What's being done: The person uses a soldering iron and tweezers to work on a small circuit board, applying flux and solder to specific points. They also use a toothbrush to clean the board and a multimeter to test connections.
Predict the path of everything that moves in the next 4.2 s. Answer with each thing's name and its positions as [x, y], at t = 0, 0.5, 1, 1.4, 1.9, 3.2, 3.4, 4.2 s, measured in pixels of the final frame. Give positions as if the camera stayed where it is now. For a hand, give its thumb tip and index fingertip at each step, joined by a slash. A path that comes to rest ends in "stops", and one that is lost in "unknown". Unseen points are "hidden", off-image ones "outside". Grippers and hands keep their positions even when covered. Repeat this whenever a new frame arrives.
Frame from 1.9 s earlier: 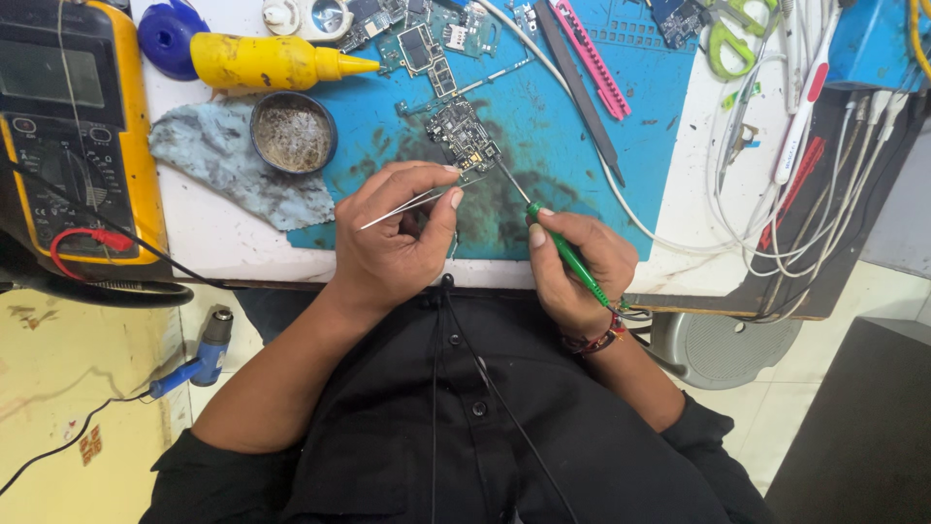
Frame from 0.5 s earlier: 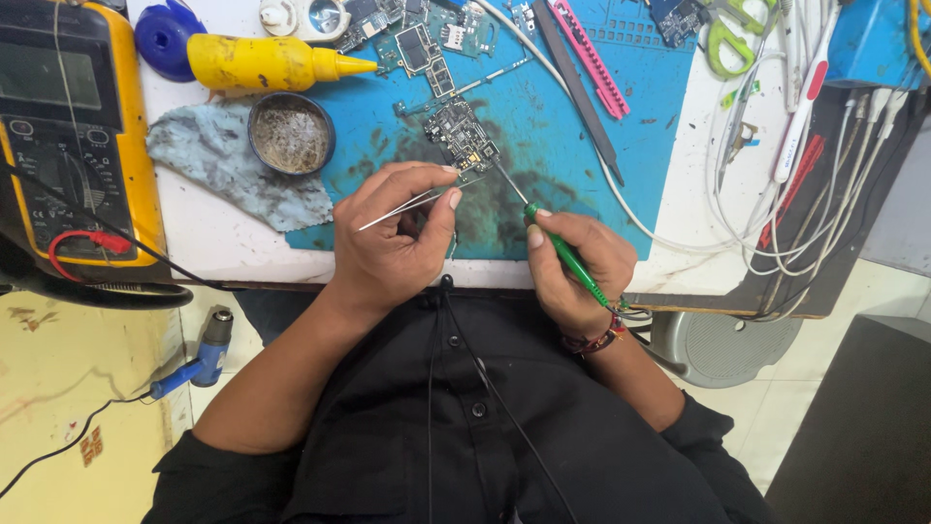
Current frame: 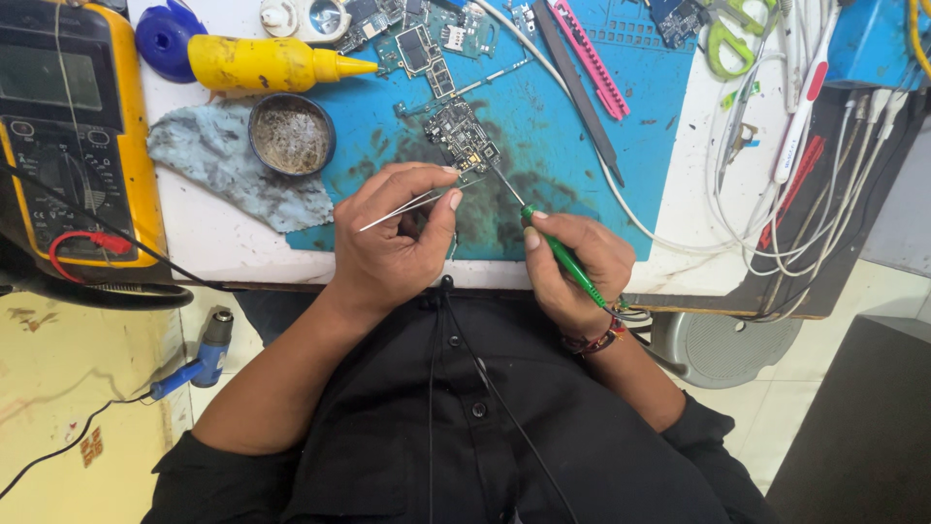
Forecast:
green-handled soldering iron: [551, 242] [550, 240] [549, 239] [549, 239] [555, 236] [556, 237] [555, 237] [564, 218]
metal tweezers: [419, 202] [419, 202] [420, 202] [420, 202] [420, 202] [419, 201] [419, 201] [394, 196]
right hand: [536, 229]/[541, 216] [535, 227]/[540, 213] [534, 227]/[539, 213] [533, 227]/[538, 213] [537, 225]/[543, 210] [541, 225]/[545, 212] [542, 225]/[545, 213] [530, 211]/[546, 175]

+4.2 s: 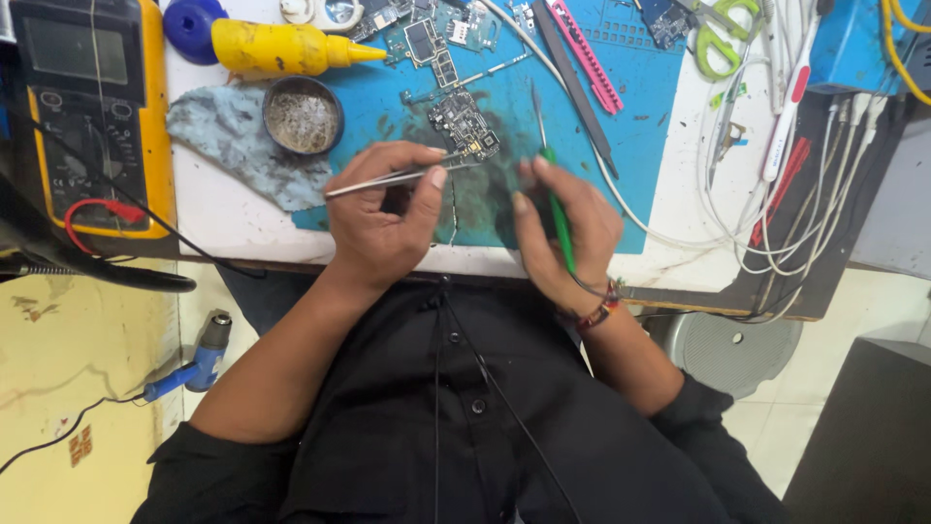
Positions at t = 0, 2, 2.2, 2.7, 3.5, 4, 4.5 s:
green-handled soldering iron: [556, 201] hidden hidden [575, 162] [575, 181] [579, 182] [570, 185]
metal tweezers: [396, 178] [366, 211] [376, 211] [369, 173] [392, 192] stops
left hand: [436, 171]/[433, 158] [392, 195]/[384, 181] [406, 192]/[397, 174] [416, 161]/[413, 150] [433, 173]/[428, 156] stops

